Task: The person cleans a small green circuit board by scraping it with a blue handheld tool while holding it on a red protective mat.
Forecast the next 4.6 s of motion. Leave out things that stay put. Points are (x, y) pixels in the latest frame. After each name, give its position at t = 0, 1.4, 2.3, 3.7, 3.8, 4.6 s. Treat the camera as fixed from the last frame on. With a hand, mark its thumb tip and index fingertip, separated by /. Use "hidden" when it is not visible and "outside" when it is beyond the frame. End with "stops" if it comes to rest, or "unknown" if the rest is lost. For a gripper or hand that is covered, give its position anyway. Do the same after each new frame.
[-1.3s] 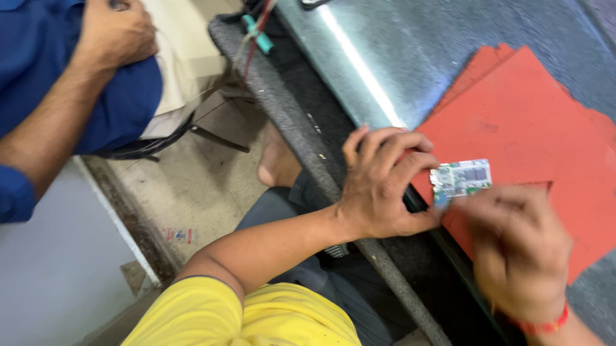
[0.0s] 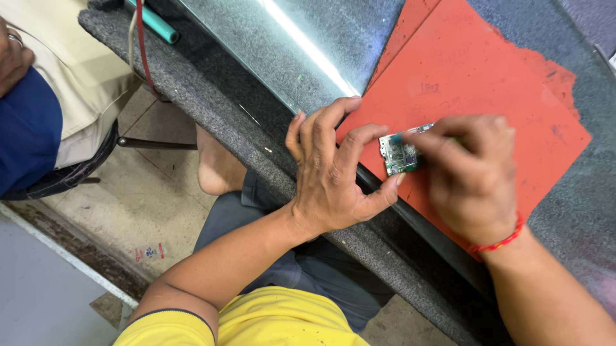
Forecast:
blue-headed cleaning brush: (398, 141) (417, 136) (391, 159) (418, 133) (405, 133) (414, 176)
right hand: (423, 158)/(408, 144) (446, 154)/(420, 147) (436, 160)/(407, 152) (443, 145)/(426, 136) (427, 150)/(410, 140) (456, 169)/(436, 169)

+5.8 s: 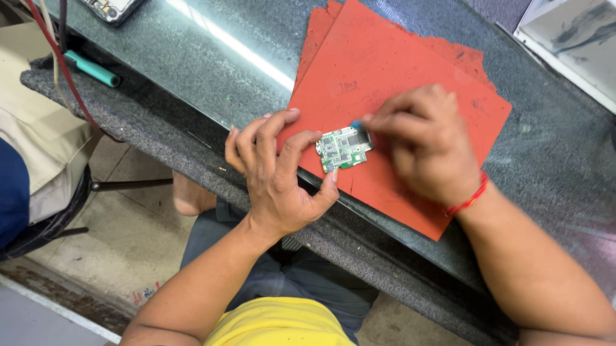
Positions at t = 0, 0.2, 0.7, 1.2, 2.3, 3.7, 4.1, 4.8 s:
blue-headed cleaning brush: (357, 124) (348, 129) (336, 139) (340, 133) (347, 140) (357, 150) (352, 152) (351, 152)
right hand: (381, 141)/(359, 140) (382, 138)/(358, 131) (370, 148)/(347, 141) (372, 144)/(347, 141) (378, 143)/(357, 145) (383, 148)/(368, 145) (375, 156)/(365, 152) (373, 159)/(363, 152)

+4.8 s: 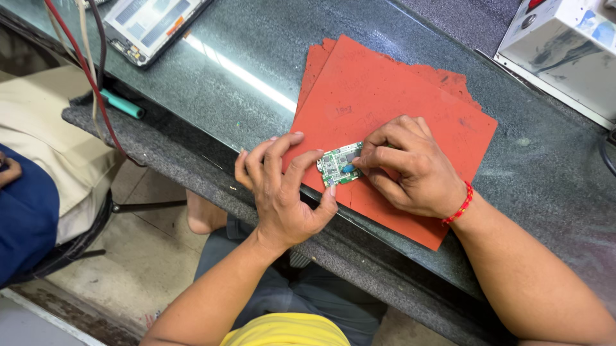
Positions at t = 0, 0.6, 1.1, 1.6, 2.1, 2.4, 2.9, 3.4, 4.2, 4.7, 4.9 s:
blue-headed cleaning brush: (348, 168) (349, 150) (337, 146) (327, 157) (343, 147) (345, 137) (331, 150) (354, 147) (356, 176) (343, 182) (347, 149)
left hand: (336, 190)/(320, 153) (334, 188)/(318, 154) (335, 185)/(319, 150) (336, 184)/(315, 151) (334, 186)/(313, 152) (332, 185)/(311, 153) (331, 184)/(312, 152) (332, 183)/(312, 150) (333, 179)/(314, 147) (331, 181)/(313, 148) (329, 185)/(307, 152)
right hand: (369, 173)/(359, 168) (379, 159)/(361, 156) (364, 153)/(340, 150) (364, 165)/(344, 159) (366, 154)/(345, 150) (368, 143)/(345, 141) (358, 153)/(334, 154) (377, 151)/(360, 156) (387, 168)/(370, 167) (384, 170)/(367, 172) (371, 146)/(356, 155)

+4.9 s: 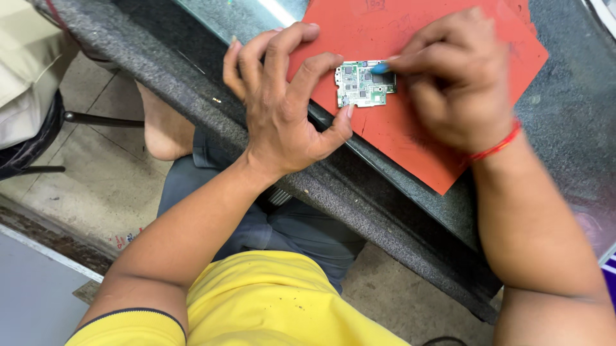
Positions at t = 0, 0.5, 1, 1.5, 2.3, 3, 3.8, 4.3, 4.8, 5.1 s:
small green circuit board: (365, 83) (361, 98) (358, 95) (357, 88) (362, 87) (376, 103) stops
blue-headed cleaning brush: (381, 68) (356, 74) (370, 76) (371, 79) (355, 82) (370, 66) (384, 58) (375, 59) (368, 60) (380, 58)
left hand: (353, 109)/(334, 63) (347, 119)/(335, 75) (346, 115)/(327, 75) (344, 108)/(329, 64) (351, 110)/(333, 66) (295, 203)/(289, 171) (199, 263)/(190, 268) (179, 322)/(159, 316) (168, 306)/(159, 317) outside/(26, 235)
right hand: (411, 68)/(393, 76) (388, 88)/(368, 89) (402, 80)/(388, 87) (402, 85)/(388, 89) (391, 83)/(374, 85) (413, 75)/(384, 72) (421, 63)/(395, 61) (411, 74)/(386, 74) (408, 66)/(384, 69) (423, 66)/(396, 63)

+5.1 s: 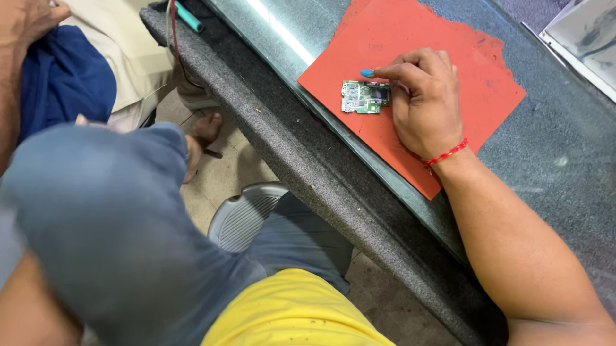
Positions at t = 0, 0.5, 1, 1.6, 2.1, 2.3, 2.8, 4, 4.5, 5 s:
small green circuit board: (365, 97) (365, 97) (365, 97) (354, 98) (356, 95) (354, 95) (362, 101) (367, 108) (395, 78) (401, 78)
blue-headed cleaning brush: (368, 73) (367, 84) (366, 83) (364, 103) (373, 97) (354, 97) (372, 120) (363, 109) (365, 109) (405, 82)
left hand: (74, 175)/(97, 188) (167, 183)/(192, 217) (291, 89)/(279, 60) (344, 122)/(342, 90) (342, 124)/(343, 88) (345, 124)/(351, 76) (342, 116)/(353, 82) (345, 125)/(340, 89) (355, 119)/(354, 66) (386, 107)/(386, 63)
right hand: (399, 81)/(378, 75) (397, 91)/(378, 84) (393, 93)/(377, 86) (384, 110)/(376, 95) (392, 113)/(373, 95) (376, 110)/(360, 90) (395, 123)/(384, 112) (390, 113)/(375, 101) (396, 113)/(380, 101) (429, 93)/(420, 82)

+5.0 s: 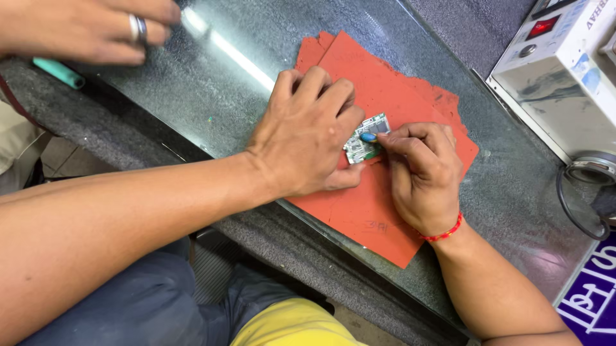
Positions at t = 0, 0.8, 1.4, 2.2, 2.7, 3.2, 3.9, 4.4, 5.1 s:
small green circuit board: (367, 138) (345, 151) (344, 153) (345, 161) (381, 152) (355, 157) (324, 121) (315, 164) (335, 144)
blue-headed cleaning brush: (369, 136) (352, 153) (329, 162) (336, 151) (394, 129) (402, 119) (371, 143) (354, 131) (347, 134)
left hand: (355, 175)/(347, 123) (335, 184)/(328, 136) (338, 186)/(330, 145) (333, 186)/(330, 142) (358, 184)/(356, 112) (346, 181)/(338, 126) (333, 161)/(310, 94) (311, 191)/(315, 141) (329, 165)/(321, 127)
right hand: (395, 148)/(387, 141) (380, 159)/(366, 155) (359, 165)/(347, 159) (360, 160)/(348, 158) (418, 141)/(413, 136) (418, 132)/(416, 127) (390, 147)/(386, 141) (378, 134)/(371, 137) (378, 147)/(361, 143)

